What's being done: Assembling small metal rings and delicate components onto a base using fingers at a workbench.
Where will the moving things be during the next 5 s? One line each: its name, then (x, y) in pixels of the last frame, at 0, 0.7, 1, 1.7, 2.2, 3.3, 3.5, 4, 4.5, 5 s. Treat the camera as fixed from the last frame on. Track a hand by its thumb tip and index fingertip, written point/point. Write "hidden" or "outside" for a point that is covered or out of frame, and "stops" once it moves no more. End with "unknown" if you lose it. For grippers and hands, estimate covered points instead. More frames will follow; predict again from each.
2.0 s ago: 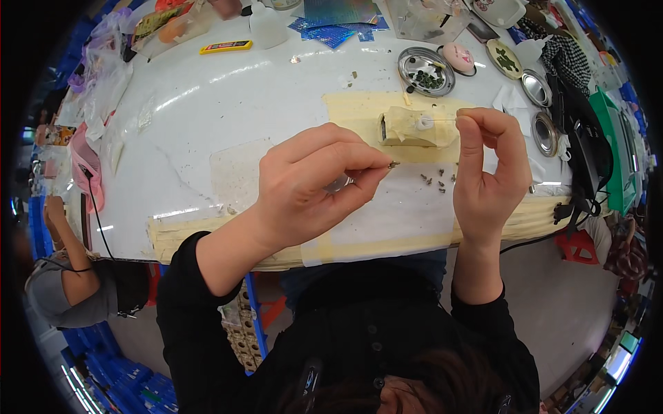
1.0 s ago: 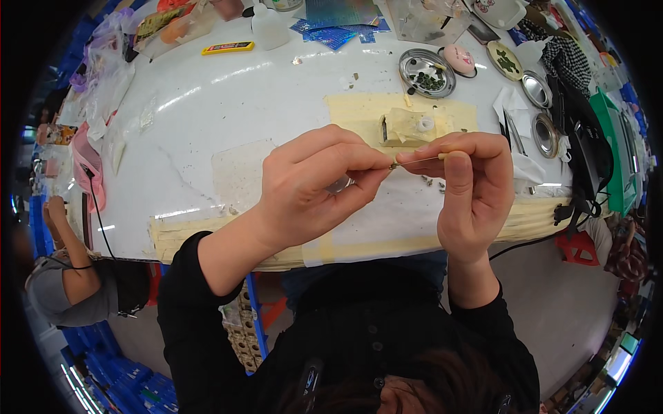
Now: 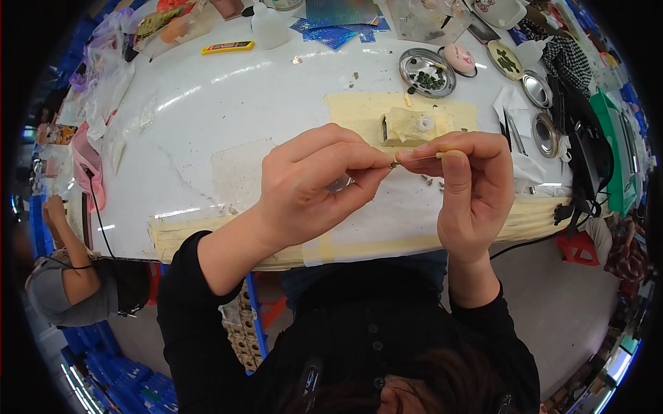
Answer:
glue needle with tan handle: (435, 156) (440, 120) stops
right hand: (457, 155)/(443, 145) (441, 131)/(451, 117) (403, 172)/(396, 169) (407, 165)/(393, 171) (406, 162)/(394, 171) (401, 171)/(391, 173) (401, 175)/(396, 170) (392, 184)/(395, 169) (404, 169)/(390, 167) (401, 176)/(394, 172)

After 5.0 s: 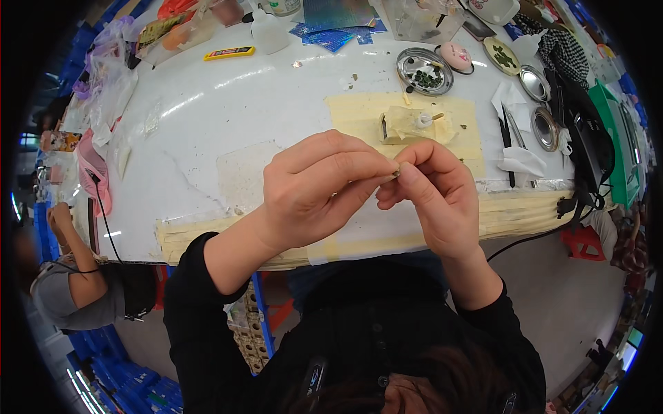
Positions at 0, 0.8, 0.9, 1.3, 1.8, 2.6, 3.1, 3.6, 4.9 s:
right hand: (402, 171)/(396, 169) (405, 170)/(396, 168) (408, 168)/(395, 170) (409, 164)/(397, 162) (410, 160)/(395, 162) (409, 159)/(391, 168) (411, 159)/(394, 163) (405, 163)/(393, 164) (395, 175)/(400, 164)

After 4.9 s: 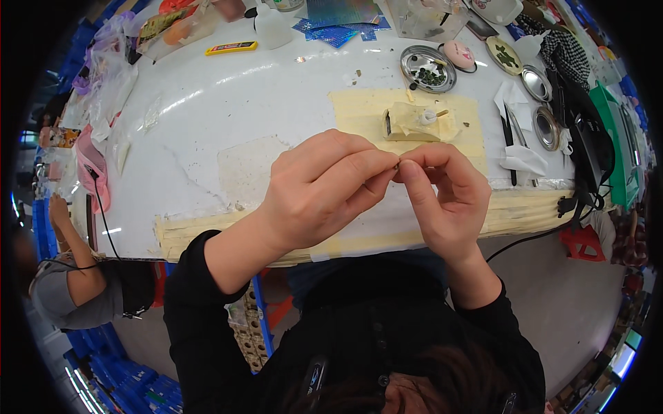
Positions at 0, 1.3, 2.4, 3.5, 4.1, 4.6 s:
right hand: (398, 171)/(404, 160) (403, 162)/(411, 156) (405, 162)/(405, 159) (403, 157)/(411, 153) (406, 161)/(409, 154) (401, 167)/(406, 156)

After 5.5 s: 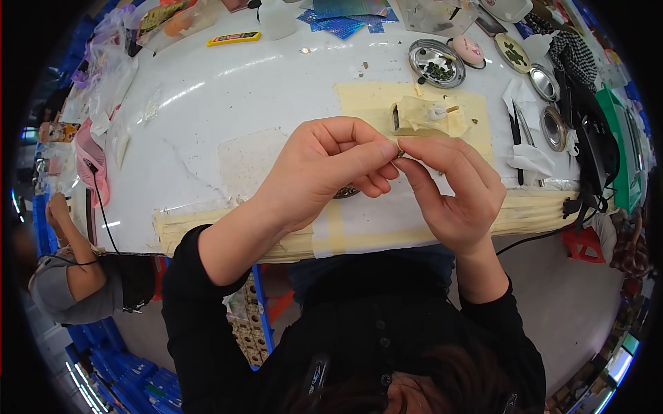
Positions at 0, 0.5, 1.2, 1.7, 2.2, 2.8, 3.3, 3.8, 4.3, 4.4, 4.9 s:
small metal jewelry piece: (399, 153) (394, 148) (408, 158) (405, 155) (407, 170) (407, 165) (406, 171) (411, 176) (408, 173) stops
left hand: (386, 142)/(388, 154) (383, 141)/(384, 153) (390, 152)/(397, 159) (388, 149)/(397, 153) (398, 173)/(401, 170) (394, 161)/(401, 163) (394, 167)/(402, 168) (396, 171)/(400, 171) (396, 174)/(402, 175) (393, 167)/(399, 169) (392, 166)/(401, 168)
right hand: (406, 155)/(409, 141) (407, 158)/(406, 147) (411, 162)/(414, 153) (414, 165)/(415, 152) (412, 173)/(416, 161) (409, 171)/(418, 161) (412, 174)/(418, 164) stops

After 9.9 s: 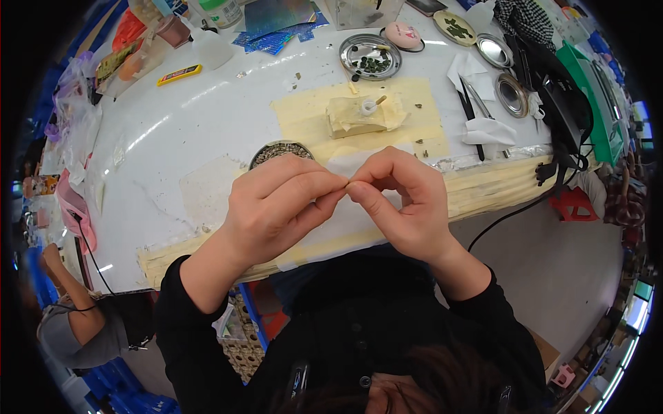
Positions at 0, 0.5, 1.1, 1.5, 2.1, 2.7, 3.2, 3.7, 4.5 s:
small metal jewelry piece: (347, 187) (407, 155) (427, 140) hidden hidden hidden hidden hidden hidden
small metal jewelry piece: hidden hidden hidden hidden hidden (322, 150) (326, 159) (325, 164) (327, 166)
left hand: (330, 189)/(337, 180) (329, 176)/(335, 160) (273, 153)/(274, 142) (284, 184)/(282, 168) (286, 180)/(284, 172) (302, 154)/(318, 138) (312, 173)/(313, 155) (308, 173)/(310, 160) (311, 174)/(312, 165)
right hand: (352, 189)/(359, 187) (412, 163)/(418, 163) (437, 144)/(440, 143) (416, 147)/(418, 145) (397, 156)/(399, 154) (338, 162)/(336, 152) (333, 164)/(338, 157) (332, 169)/(336, 162) (334, 169)/(339, 163)

